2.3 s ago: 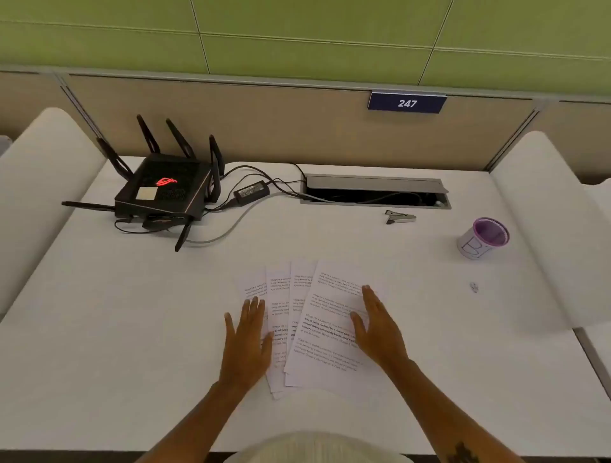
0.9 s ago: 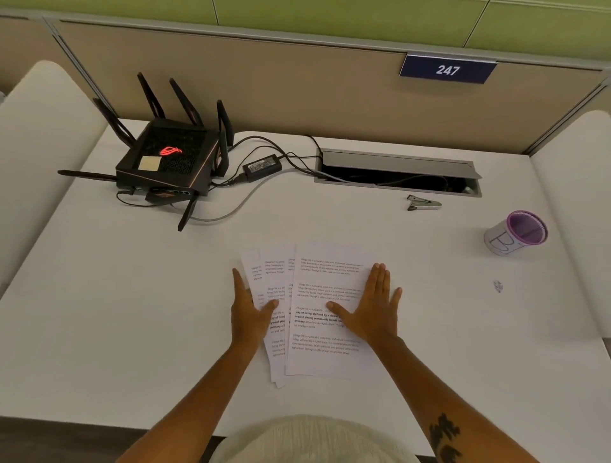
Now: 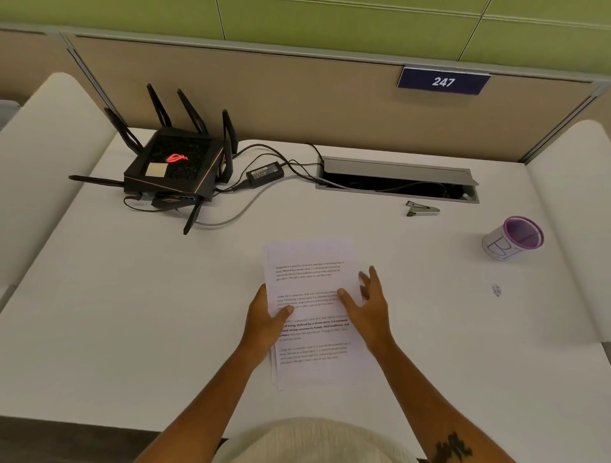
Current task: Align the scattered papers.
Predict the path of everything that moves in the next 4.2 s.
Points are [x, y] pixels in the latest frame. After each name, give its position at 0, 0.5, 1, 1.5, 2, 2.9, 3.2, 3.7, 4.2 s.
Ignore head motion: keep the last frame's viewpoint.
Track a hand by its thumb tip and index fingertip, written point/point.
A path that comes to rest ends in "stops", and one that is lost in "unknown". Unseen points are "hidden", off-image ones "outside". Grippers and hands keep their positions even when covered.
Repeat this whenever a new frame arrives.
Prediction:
stack of printed papers: [315, 312] [321, 283] [331, 279] [338, 286] [342, 315] [335, 301] [336, 307] [355, 323] [345, 277]
left hand: [292, 302]/[280, 281] [296, 279]/[289, 269] [303, 279]/[285, 260] [304, 285]/[297, 275] [301, 305]/[299, 296] [282, 311]/[283, 301] [281, 308]/[278, 298] [320, 286]/[330, 269] [312, 276]/[302, 257]
right hand: [339, 291]/[368, 268] [353, 276]/[358, 269] [359, 285]/[369, 271] [366, 287]/[390, 267] [392, 284]/[382, 284] [380, 321]/[382, 314] [383, 322]/[391, 312] [365, 295]/[359, 282] [383, 285]/[384, 273]

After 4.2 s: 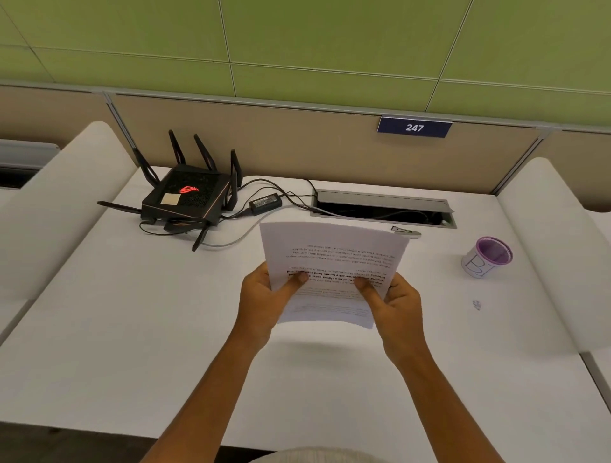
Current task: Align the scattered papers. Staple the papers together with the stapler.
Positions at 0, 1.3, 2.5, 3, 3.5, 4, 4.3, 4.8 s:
stack of printed papers: [330, 273] [333, 319] [328, 328] [341, 314] [349, 324] [353, 328] [345, 322] [329, 296]
left hand: [303, 272]/[294, 257] [312, 302]/[307, 292] [276, 328]/[271, 319] [269, 310]/[265, 302] [282, 296]/[288, 295] [291, 283]/[300, 287] [289, 273]/[299, 277] [299, 253]/[306, 263]
right hand: [362, 280]/[362, 271] [363, 295]/[354, 298] [371, 340]/[374, 332] [369, 351]/[378, 335] [373, 366]/[383, 347] [372, 376]/[379, 356] [370, 385]/[371, 367] [393, 327]/[394, 318]

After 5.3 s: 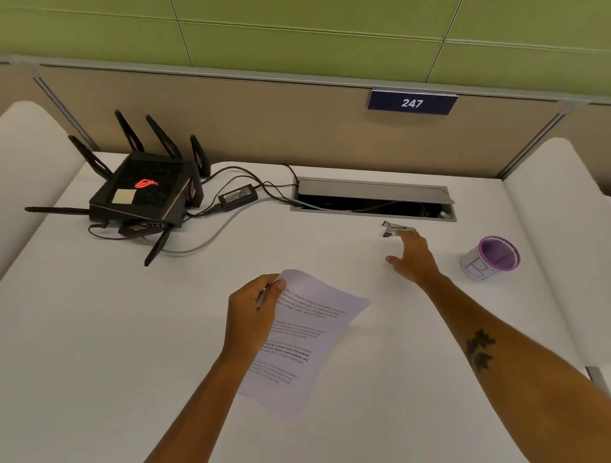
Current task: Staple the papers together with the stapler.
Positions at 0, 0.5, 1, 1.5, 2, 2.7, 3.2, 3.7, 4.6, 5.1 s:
stack of printed papers: [296, 339] [295, 337] [291, 346] [290, 373] [279, 407] [273, 428] [268, 430] [264, 429] [265, 420] [272, 402]
small metal stapler: [398, 229] [393, 228] [380, 237] [330, 290] [318, 326] [313, 341] [310, 343] [306, 347] [300, 333] [324, 318]
left hand: [277, 280]/[282, 279] [285, 287]/[287, 285] [287, 290]/[288, 286] [297, 311]/[301, 307] [295, 333]/[298, 328] [294, 347]/[299, 337] [292, 350]/[300, 336] [315, 368]/[309, 345] [287, 352]/[288, 345] [267, 326]/[268, 320]
right hand: [386, 260]/[397, 236] [385, 241]/[389, 222] [368, 240]/[372, 233] [314, 305]/[310, 284] [304, 343]/[300, 314] [299, 358]/[298, 332] [297, 358]/[297, 337] [300, 353]/[295, 342] [291, 351]/[283, 322] [306, 321]/[308, 301]

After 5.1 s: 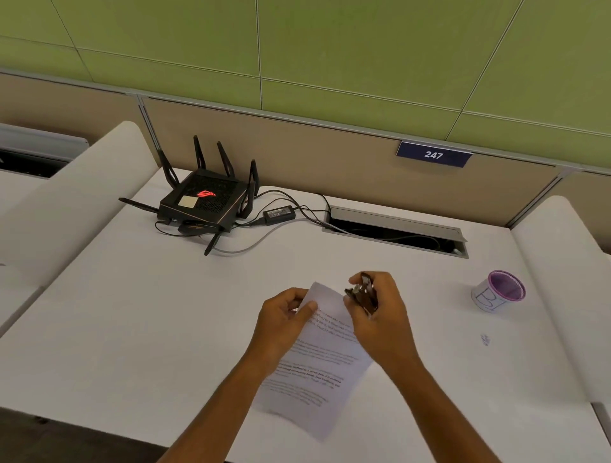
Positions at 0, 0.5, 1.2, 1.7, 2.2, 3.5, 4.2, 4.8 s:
stack of printed papers: [313, 363] [334, 350] [325, 368] [321, 373] [322, 379] [338, 339] [324, 312] [302, 283]
small metal stapler: [365, 294] [333, 339] [387, 317] [384, 325] [380, 328] [410, 314] [392, 319] [349, 281]
left hand: [314, 301]/[315, 298] [328, 295]/[323, 283] [326, 274]/[322, 252] [334, 281]/[338, 259] [345, 275]/[342, 245] [319, 316]/[322, 286] [295, 303]/[292, 276] [285, 267]/[279, 249]
right hand: [348, 297]/[353, 280] [306, 342]/[328, 295] [357, 307]/[352, 300] [351, 315]/[346, 306] [349, 316]/[343, 310] [378, 299]/[387, 282] [368, 310]/[370, 307] [336, 281]/[336, 281]

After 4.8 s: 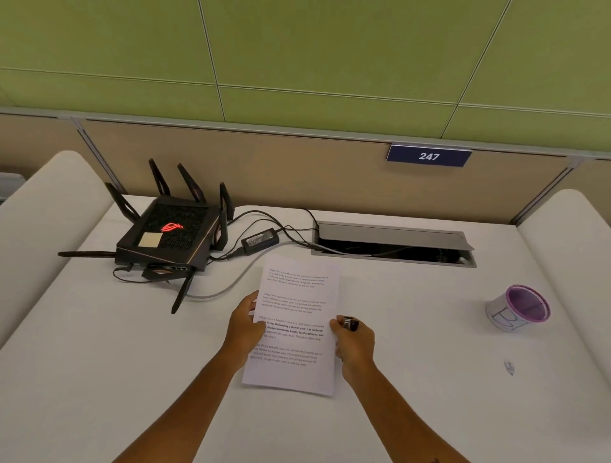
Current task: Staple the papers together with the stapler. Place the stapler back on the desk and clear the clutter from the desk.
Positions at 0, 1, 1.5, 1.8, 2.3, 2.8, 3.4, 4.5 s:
stack of printed papers: [295, 323] [293, 308] stops
small metal stapler: [349, 325] [338, 302] [366, 297] [399, 292] [419, 279] [418, 274] [431, 277] [431, 277]
left hand: [272, 314]/[263, 291] [269, 308]/[255, 282] [303, 319]/[284, 285] [325, 324]/[307, 290] [349, 335]/[329, 301] [358, 337]/[337, 304] [392, 348]/[373, 312] [458, 384]/[442, 342]
right hand: [333, 323]/[334, 323] [327, 302]/[331, 302] [360, 301]/[367, 289] [399, 301]/[400, 287] [426, 289]/[417, 274] [422, 281]/[415, 263] [455, 327]/[459, 303] [537, 386]/[547, 363]

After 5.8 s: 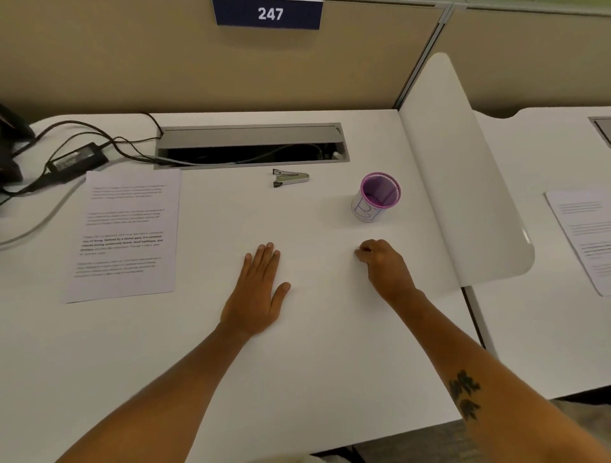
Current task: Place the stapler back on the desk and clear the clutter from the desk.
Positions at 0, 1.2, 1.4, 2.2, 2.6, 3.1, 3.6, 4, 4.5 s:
small clump of paper scraps: [359, 251] [382, 240] [392, 210] [386, 186] hidden hidden hidden hidden hidden
tiny paper scrap: hidden [360, 259] [360, 259] [360, 259] [360, 259] [360, 259] [360, 259] [353, 249] [351, 247]
right hand: [369, 265]/[360, 255] [383, 244]/[384, 237] [394, 216]/[394, 207] [390, 186]/[387, 182] [393, 211]/[391, 204] [353, 278]/[381, 261] [356, 264]/[368, 252] [355, 254]/[361, 250] [362, 250]/[360, 253]

